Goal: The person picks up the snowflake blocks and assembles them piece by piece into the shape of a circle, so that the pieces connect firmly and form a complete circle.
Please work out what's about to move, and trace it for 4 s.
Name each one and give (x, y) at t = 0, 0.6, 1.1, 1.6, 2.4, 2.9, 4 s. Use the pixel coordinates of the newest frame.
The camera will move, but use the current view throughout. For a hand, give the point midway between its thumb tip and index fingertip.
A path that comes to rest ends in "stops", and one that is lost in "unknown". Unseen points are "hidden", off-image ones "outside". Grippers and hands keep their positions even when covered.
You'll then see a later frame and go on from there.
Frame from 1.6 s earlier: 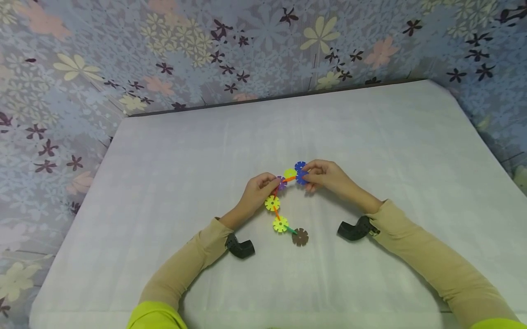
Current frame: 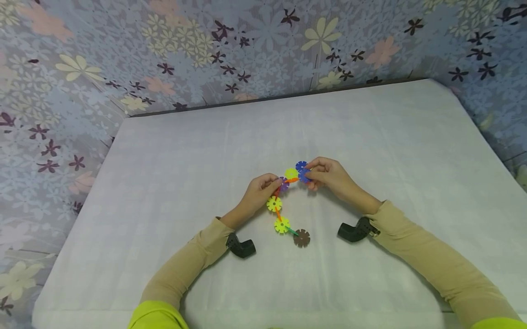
blue snowflake block: (305, 175) (304, 178) (305, 176) (305, 178) (299, 178) (290, 179) (289, 184)
yellow snowflake block: (291, 174) (291, 174) (291, 174) (291, 174) (291, 174) (291, 174) (298, 189)
right hand: (311, 173) (310, 176) (311, 173) (311, 175) (306, 177) (299, 178) (304, 188)

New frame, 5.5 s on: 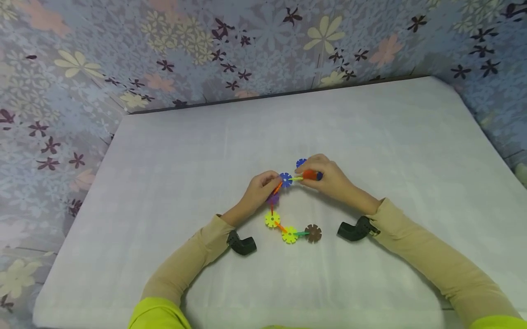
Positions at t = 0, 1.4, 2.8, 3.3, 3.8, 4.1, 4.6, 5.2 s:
blue snowflake block: (301, 164) hidden (301, 174) (302, 173) (302, 174) (302, 176) stops

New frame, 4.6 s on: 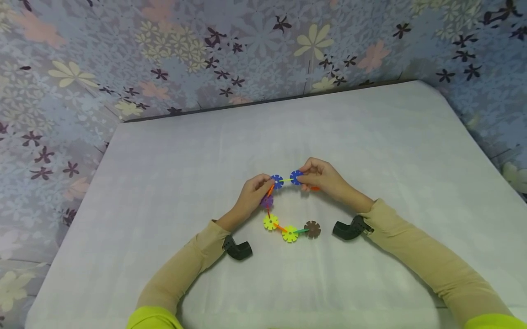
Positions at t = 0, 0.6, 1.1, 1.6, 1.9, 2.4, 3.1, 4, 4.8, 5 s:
blue snowflake block: (276, 182) (276, 182) (276, 186) (275, 183) (273, 186) (271, 189) (269, 199) stops
yellow snowflake block: (287, 181) (286, 182) (284, 183) (283, 179) (280, 183) (278, 183) (276, 194) stops
blue snowflake block: (296, 177) (295, 178) (292, 176) (292, 174) (290, 178) (288, 179) (286, 190) stops
orange snowflake block: (315, 187) (315, 187) (315, 187) (316, 185) (317, 179) (301, 182) (297, 184) (297, 188) (297, 192) (297, 195)
right hand: (305, 177) (304, 178) (302, 174) (312, 172) (317, 181) (309, 181) (302, 184) (302, 192) (318, 168) (319, 168)

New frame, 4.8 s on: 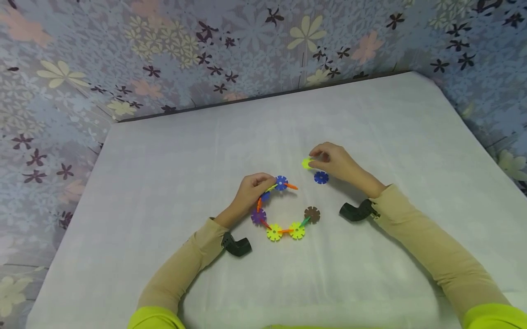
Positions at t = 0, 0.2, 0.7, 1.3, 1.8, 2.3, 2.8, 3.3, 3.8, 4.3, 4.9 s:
blue snowflake block: (265, 196) (265, 196) (264, 195) (264, 192) (262, 195) (261, 197) (259, 202) (257, 200) (254, 202) (252, 207) (252, 212)
yellow snowflake block: (272, 188) (272, 188) (271, 187) (269, 185) (269, 186) (267, 189) (264, 192) (263, 192) (258, 194) (258, 197) (257, 202)
blue snowflake block: (281, 183) (282, 185) (280, 181) (277, 179) (277, 180) (274, 183) (272, 185) (271, 185) (267, 186) (266, 192) (264, 197)
orange snowflake block: (292, 186) (293, 189) (291, 185) (289, 180) (288, 182) (285, 185) (282, 185) (282, 183) (277, 187) (275, 188) (271, 189)
yellow snowflake block: (308, 164) (308, 164) (301, 176) (302, 180) (297, 183) (295, 187) (292, 185) (291, 183) (286, 187) (285, 186) (279, 186)
blue snowflake block: (321, 177) (321, 177) (321, 177) hidden hidden hidden hidden (316, 182) (306, 185) (293, 187) (289, 188)
right hand: (314, 163) (315, 163) (308, 175) (308, 178) (304, 181) (302, 185) (298, 183) (312, 173) (313, 185) (300, 189) (297, 192)

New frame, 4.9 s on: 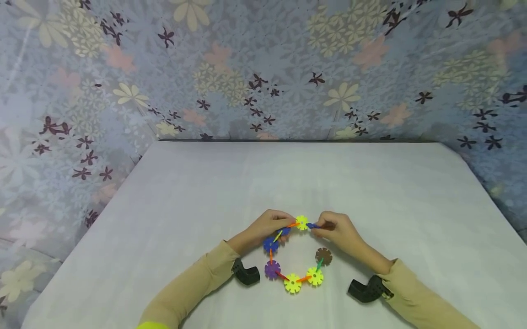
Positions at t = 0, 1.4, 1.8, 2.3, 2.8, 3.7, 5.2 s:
multicolored snowflake block chain: (296, 255) (299, 243) (301, 242) (303, 242) (304, 243) (302, 244) (302, 231)
blue snowflake block: (271, 245) (274, 245) (276, 246) (278, 246) (278, 247) (277, 248) (277, 231)
yellow snowflake block: (278, 236) (278, 232) (279, 233) (281, 233) (281, 234) (279, 235) (282, 220)
blue snowflake block: (285, 231) (284, 226) (284, 226) (285, 227) (285, 228) (284, 229) (288, 213)
orange snowflake block: (293, 225) (290, 218) (290, 218) (291, 218) (291, 219) (290, 221) (295, 207)
yellow snowflake block: (301, 223) (298, 214) (299, 214) (300, 215) (300, 215) (299, 217) (304, 204)
blue snowflake block: (313, 226) (309, 217) (310, 216) (311, 218) (311, 218) (310, 219) (315, 209)
left hand: (303, 222) (301, 216) (301, 216) (302, 216) (302, 217) (301, 217) (298, 209)
right hand: (321, 232) (328, 228) (330, 224) (327, 224) (326, 223) (325, 223) (329, 214)

